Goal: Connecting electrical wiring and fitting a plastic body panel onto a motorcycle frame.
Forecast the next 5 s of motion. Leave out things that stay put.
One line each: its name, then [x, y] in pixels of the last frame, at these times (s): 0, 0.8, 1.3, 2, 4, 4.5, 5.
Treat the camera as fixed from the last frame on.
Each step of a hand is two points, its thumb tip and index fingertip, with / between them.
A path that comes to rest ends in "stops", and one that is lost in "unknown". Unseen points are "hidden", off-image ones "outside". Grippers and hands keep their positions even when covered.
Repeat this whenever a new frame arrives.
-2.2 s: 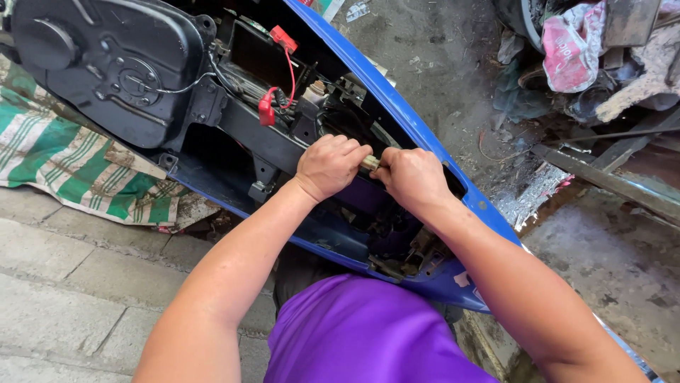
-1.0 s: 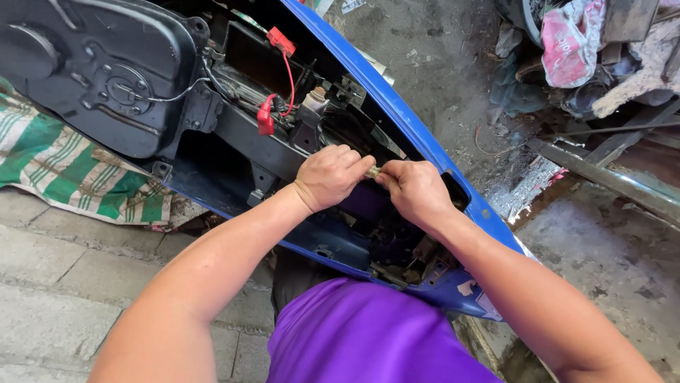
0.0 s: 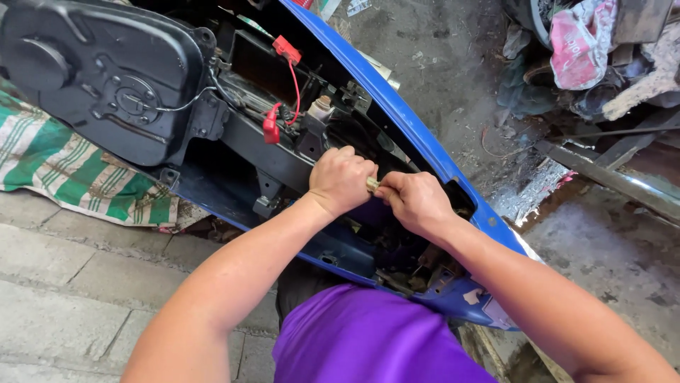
beige wiring connector: [373, 185] [373, 186] [372, 183] [372, 185] [389, 167] [392, 175] [392, 175]
left hand: [375, 177]/[366, 178] [380, 172]/[366, 177] [369, 180]/[364, 179] [366, 182]/[362, 178] [383, 167]/[380, 164] [421, 305]/[415, 297] [365, 326]/[359, 313]

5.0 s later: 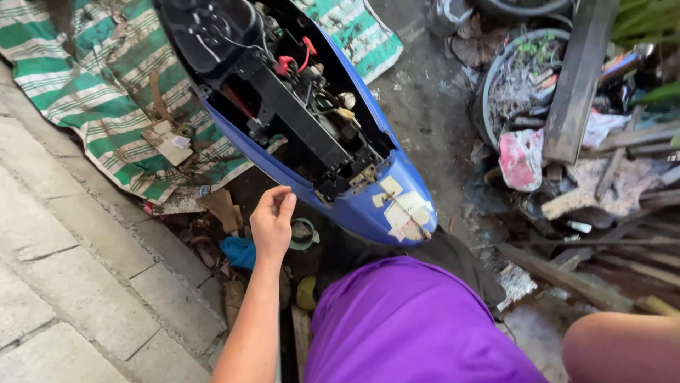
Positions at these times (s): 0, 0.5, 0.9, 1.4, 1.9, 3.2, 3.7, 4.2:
left hand: [291, 195]/[290, 192] [424, 139]/[412, 129] [552, 53]/[529, 36] [501, 63]/[448, 65] [245, 183]/[255, 196] [250, 166]/[283, 167] [257, 175]/[294, 176] [266, 179]/[298, 172]
right hand: outside [489, 129]/[478, 97] [515, 67]/[476, 64] [522, 10]/[489, 39] outside/[409, 16] [346, 48]/[331, 43] [343, 47]/[330, 42] [340, 50]/[327, 45]

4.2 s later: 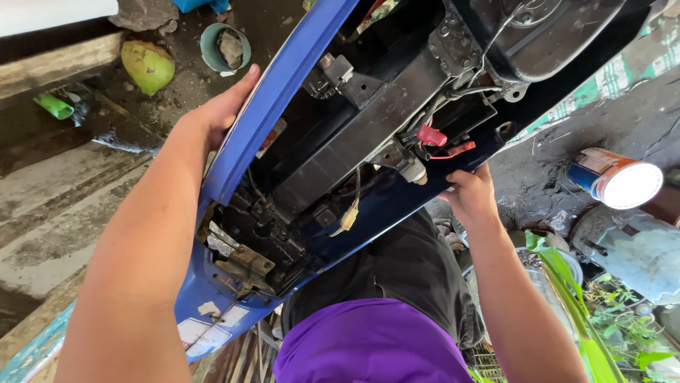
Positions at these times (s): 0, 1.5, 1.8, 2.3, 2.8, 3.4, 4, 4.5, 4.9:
blue plastic motorcycle body panel: [409, 197] [409, 197] [409, 197] [409, 197] [409, 197] [409, 197] [409, 197] [411, 206] [417, 210]
left hand: [258, 66]/[278, 120] [257, 65]/[275, 97] [257, 67]/[277, 95] [254, 63]/[271, 83] [254, 72]/[271, 94] [254, 71]/[272, 92] [241, 75]/[254, 81] [239, 77]/[267, 85] [250, 63]/[278, 91]
right hand: [450, 177]/[460, 156] [457, 187]/[474, 168] [459, 192]/[479, 173] [457, 195]/[475, 180] [455, 194]/[471, 175] [455, 190]/[471, 176] [447, 195]/[463, 168] [453, 187]/[470, 169] [466, 200]/[485, 189]

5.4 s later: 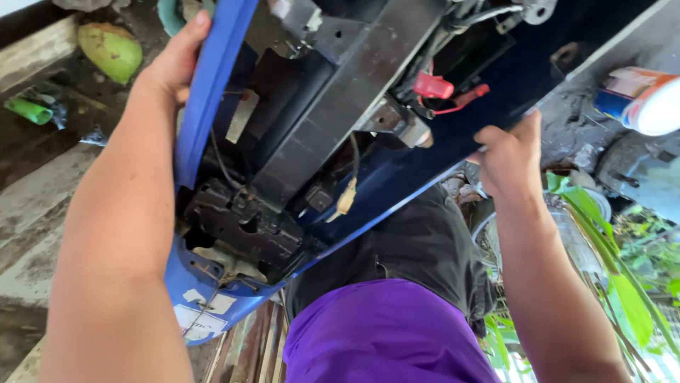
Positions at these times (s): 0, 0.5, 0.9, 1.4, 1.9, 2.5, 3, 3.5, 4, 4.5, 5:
blue plastic motorcycle body panel: [430, 168] [428, 162] [427, 161] [415, 161] [417, 156] [412, 159] [409, 160] [426, 153] [509, 100] [546, 52] [573, 18]
left hand: [203, 15]/[242, 51] [201, 25]/[236, 59] [200, 30]/[240, 62] [202, 26]/[238, 61] [209, 36]/[236, 57] [255, 24]/outside [266, 10]/outside outside outside outside outside
right hand: [482, 135]/[504, 113] [474, 130]/[495, 109] [468, 127]/[486, 102] [463, 111]/[481, 83] [459, 97]/[481, 86] [458, 96]/[501, 63] [451, 99]/[495, 66] [512, 50]/[520, 46] outside outside outside

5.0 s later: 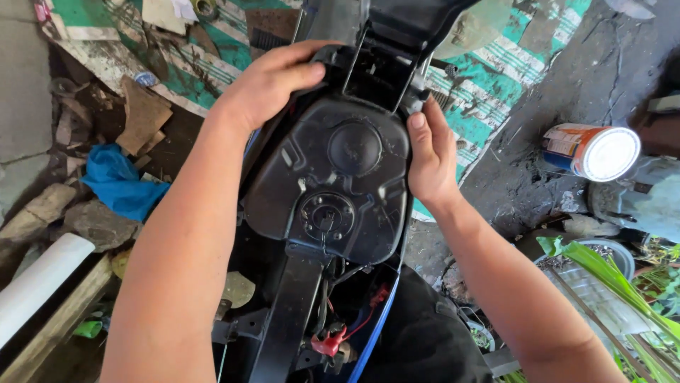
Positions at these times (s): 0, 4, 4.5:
blue plastic motorcycle body panel: [380, 321] [371, 338] [362, 360]
left hand: [323, 69]/[341, 47] outside [234, 243]/[225, 213]
right hand: [418, 113]/[402, 96] [414, 77]/[397, 61] [412, 86]/[401, 74]

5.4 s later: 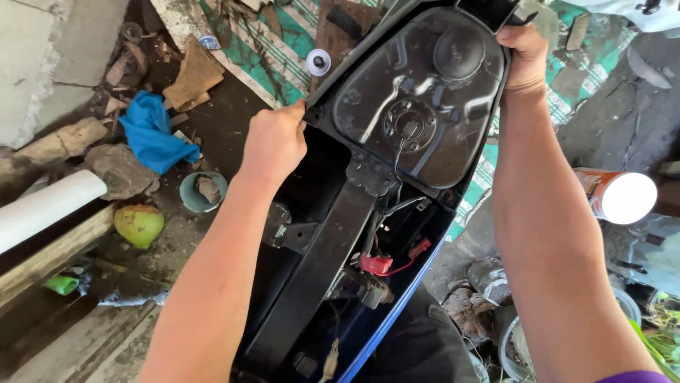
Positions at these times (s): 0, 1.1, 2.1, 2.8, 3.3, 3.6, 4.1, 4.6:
blue plastic motorcycle body panel: [398, 303] [420, 274] [415, 274] [415, 277] [425, 272] [426, 272] [430, 266] [428, 261]
left hand: [297, 122]/[304, 100] [380, 158]/[321, 88] [421, 91]/[353, 66] [420, 89]/[355, 75] [415, 87]/[355, 72] [411, 80]/[352, 63] [411, 80]/[357, 77] [411, 78]/[351, 66]
right hand: [500, 31]/[480, 7] [502, 33]/[495, 1] [511, 43]/[523, 23] [507, 43]/[499, 19] [532, 25]/[518, 12] [545, 18]/[521, 9] [527, 31]/[510, 15] [540, 15]/[501, 4]

